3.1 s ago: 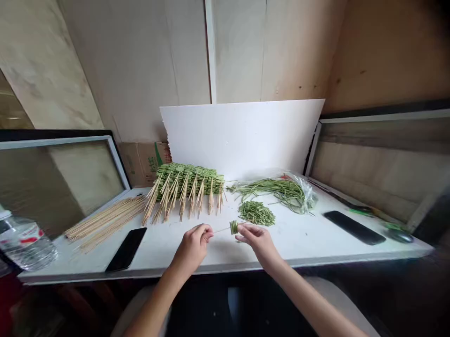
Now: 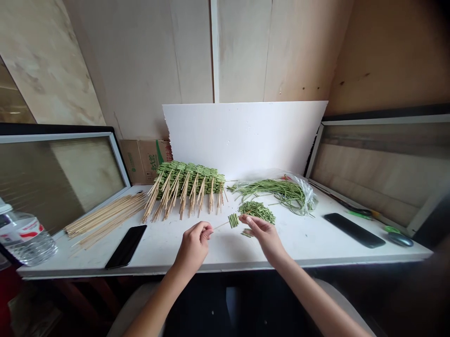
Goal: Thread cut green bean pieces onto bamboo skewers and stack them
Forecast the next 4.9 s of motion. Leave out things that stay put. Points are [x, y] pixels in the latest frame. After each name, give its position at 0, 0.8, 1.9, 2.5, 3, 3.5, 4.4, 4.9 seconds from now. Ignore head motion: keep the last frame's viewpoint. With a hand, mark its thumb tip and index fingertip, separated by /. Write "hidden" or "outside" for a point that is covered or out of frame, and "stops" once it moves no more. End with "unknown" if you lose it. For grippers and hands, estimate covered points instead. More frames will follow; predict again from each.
cut green bean piece: hidden [252, 230] [250, 217] [250, 217] [241, 220] [252, 215] stops
right hand: [248, 220]/[243, 217] [253, 228]/[250, 230] [258, 213]/[254, 215] [255, 216]/[251, 217] [244, 225]/[241, 219] [258, 214]/[255, 212] [258, 214]/[255, 213] [255, 218]/[253, 216]

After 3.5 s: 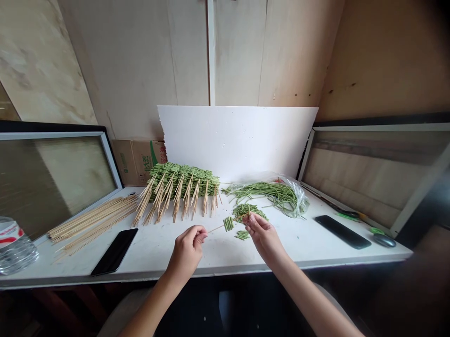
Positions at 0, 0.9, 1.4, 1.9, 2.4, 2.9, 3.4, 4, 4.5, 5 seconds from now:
cut green bean piece: [245, 217] [244, 219] [244, 220] [242, 220] [242, 220] [243, 218] [243, 220] [242, 221] [233, 227] [231, 222]
right hand: [251, 216]/[248, 214] [251, 216]/[248, 215] [248, 220]/[246, 219] [245, 223]/[243, 221] [246, 221]/[246, 215] [253, 216]/[248, 213] [251, 217]/[246, 216] [248, 220]/[245, 220] [237, 229]/[235, 232] [241, 227]/[235, 225]

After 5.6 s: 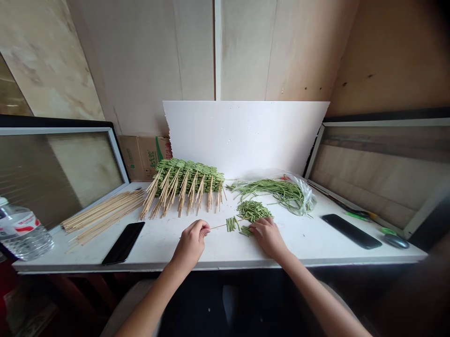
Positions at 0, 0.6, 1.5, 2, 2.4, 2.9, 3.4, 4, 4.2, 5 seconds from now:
cut green bean piece: hidden [251, 225] [246, 217] [245, 216] [245, 217] [242, 220] [240, 225] hidden hidden hidden
cut green bean piece: hidden hidden hidden hidden hidden hidden hidden hidden [248, 230] [248, 215]
left hand: [206, 228]/[208, 232] [203, 226]/[206, 230] [202, 226]/[207, 229] [202, 226]/[207, 229] [199, 228]/[208, 231] [195, 231]/[208, 231] [198, 233]/[211, 234] [197, 226]/[204, 228] [199, 227]/[205, 229] [200, 229]/[208, 230]
right hand: [252, 227]/[250, 228] [254, 224]/[249, 224] [257, 215]/[251, 216] [256, 215]/[250, 217] [254, 216]/[250, 218] [250, 219]/[245, 222] [242, 226]/[241, 231] [253, 226]/[247, 224] [250, 228]/[247, 230] [256, 214]/[252, 214]

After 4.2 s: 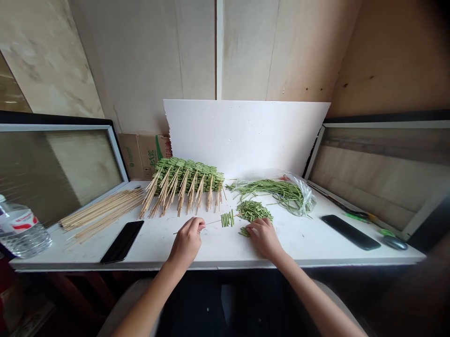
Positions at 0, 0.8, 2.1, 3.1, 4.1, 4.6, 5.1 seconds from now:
cut green bean piece: [247, 229] [248, 215] [247, 217] [247, 216] hidden hidden hidden
cut green bean piece: hidden hidden hidden hidden hidden [246, 225] [245, 216]
right hand: [249, 228]/[246, 229] [256, 213]/[252, 213] [252, 217]/[249, 215] [252, 216]/[247, 217] [248, 226]/[245, 224] [249, 226]/[248, 225] [257, 213]/[250, 217]

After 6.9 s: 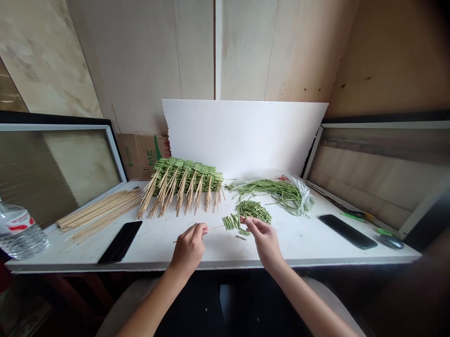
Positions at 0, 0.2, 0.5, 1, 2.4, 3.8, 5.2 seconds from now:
cut green bean piece: hidden hidden hidden [242, 229] [244, 218] hidden hidden
cut green bean piece: hidden hidden hidden hidden hidden [243, 232] [245, 219]
left hand: [196, 235]/[209, 234] [198, 235]/[210, 235] [194, 231]/[204, 229] [196, 232]/[205, 231] [195, 233]/[207, 233] [191, 230]/[201, 228] [195, 232]/[205, 232]
right hand: [246, 220]/[242, 221] [244, 222]/[241, 222] [245, 226]/[243, 224] [246, 228]/[244, 227] [249, 217]/[245, 219] [246, 233]/[246, 234] [249, 217]/[245, 220]

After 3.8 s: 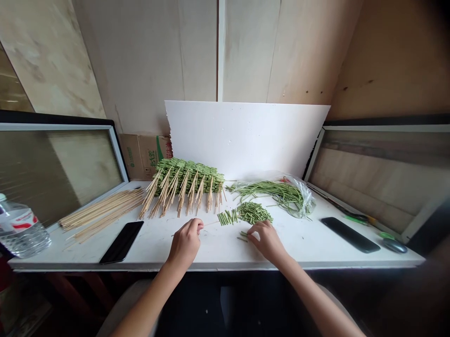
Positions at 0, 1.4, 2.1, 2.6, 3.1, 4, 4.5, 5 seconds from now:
cut green bean piece: [244, 234] [247, 220] [242, 224] hidden hidden hidden hidden hidden
cut green bean piece: hidden [244, 234] [244, 234] [244, 234] [243, 226] [254, 216] stops
right hand: [247, 235]/[247, 236] [251, 219]/[247, 221] [248, 224]/[246, 227] [248, 224]/[244, 220] [247, 226]/[246, 227] [257, 216]/[252, 210] [257, 215]/[258, 217] [258, 214]/[254, 213]

